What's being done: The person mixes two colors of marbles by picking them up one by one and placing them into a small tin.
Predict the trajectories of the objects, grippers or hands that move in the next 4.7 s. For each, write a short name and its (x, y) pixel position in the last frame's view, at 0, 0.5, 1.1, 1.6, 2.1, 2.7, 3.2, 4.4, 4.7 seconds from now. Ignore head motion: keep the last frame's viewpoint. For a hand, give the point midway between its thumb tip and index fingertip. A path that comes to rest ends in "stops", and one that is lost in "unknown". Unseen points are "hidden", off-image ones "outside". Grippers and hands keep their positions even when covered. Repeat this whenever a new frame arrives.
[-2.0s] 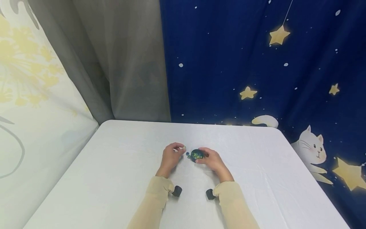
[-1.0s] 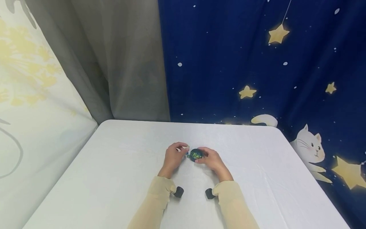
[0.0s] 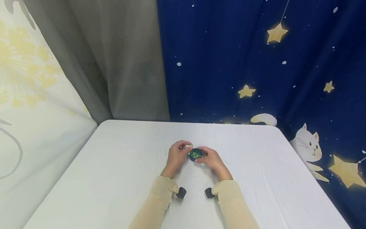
pale green glass marble: hidden hidden hidden hidden (188, 156) (187, 156) (187, 156) (187, 147) (187, 145)
left hand: (188, 146) (188, 148) (186, 153) (185, 156) (185, 157) (185, 157) (184, 158) (184, 146) (184, 144)

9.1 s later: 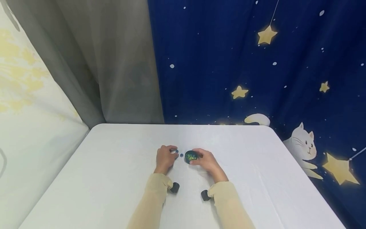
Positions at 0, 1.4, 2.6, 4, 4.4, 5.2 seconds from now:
blue glass marble: (177, 151) (175, 148) (179, 144) (185, 143) hidden hidden
left hand: (174, 152) (172, 148) (176, 144) (182, 143) (182, 143) (179, 150)

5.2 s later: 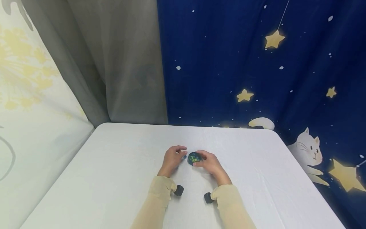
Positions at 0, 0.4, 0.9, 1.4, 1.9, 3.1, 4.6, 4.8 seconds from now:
blue glass marble: (185, 156) (185, 156) (185, 156) (185, 156) (185, 156) (185, 149) (191, 144) (193, 144)
left hand: (183, 151) (182, 153) (182, 156) (182, 157) (181, 156) (182, 149) (189, 144) (190, 144)

